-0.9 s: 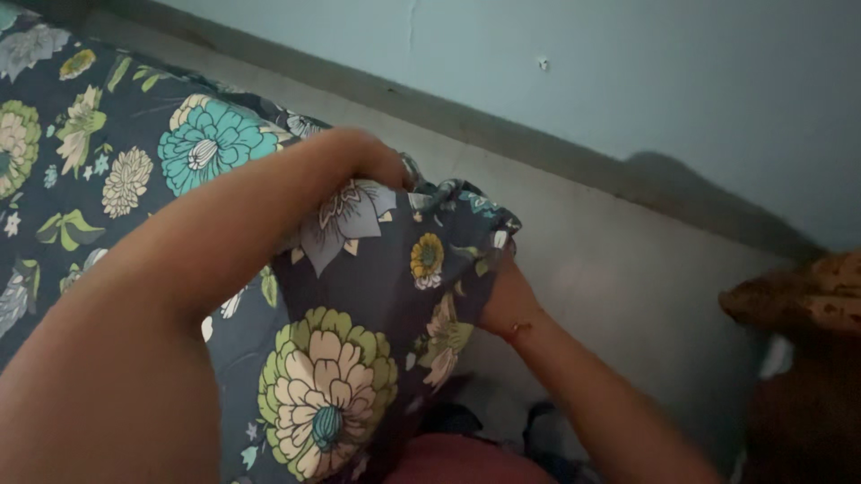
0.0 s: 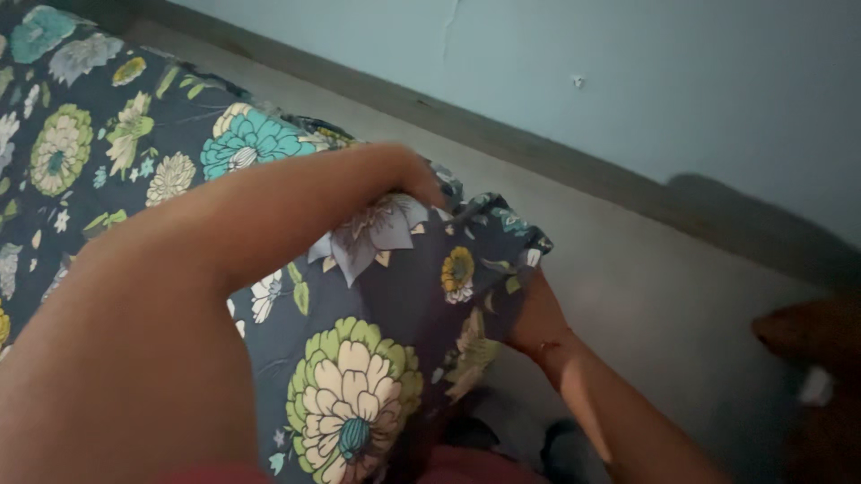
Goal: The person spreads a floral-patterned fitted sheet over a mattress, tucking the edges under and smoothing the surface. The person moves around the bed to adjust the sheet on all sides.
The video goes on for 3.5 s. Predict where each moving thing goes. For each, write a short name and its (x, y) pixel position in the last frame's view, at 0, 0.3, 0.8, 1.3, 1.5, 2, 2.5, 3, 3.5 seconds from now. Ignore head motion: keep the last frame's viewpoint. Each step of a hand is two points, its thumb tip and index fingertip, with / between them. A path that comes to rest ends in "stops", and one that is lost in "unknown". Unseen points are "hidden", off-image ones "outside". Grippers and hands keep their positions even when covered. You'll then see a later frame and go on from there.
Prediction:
dark floral-patterned fitted sheet: (186, 186) (190, 189) (187, 213) (189, 218) (196, 221) (197, 225) (194, 222) (182, 212) (182, 215)
left hand: (446, 222)/(450, 217) (437, 236)/(449, 232) (467, 229)/(440, 224) (470, 225)/(445, 221) (465, 218)/(449, 217) (452, 178)/(444, 182) (473, 190)/(449, 193) (510, 150)/(505, 147) (471, 123)/(457, 142)
right hand: (475, 300)/(475, 265) (463, 282)/(454, 254) (521, 290)/(501, 258) (509, 245)/(501, 218) (497, 260)/(491, 229) (478, 255)/(475, 237) (545, 247)/(529, 233) (532, 240)/(516, 213) (479, 184)/(467, 168)

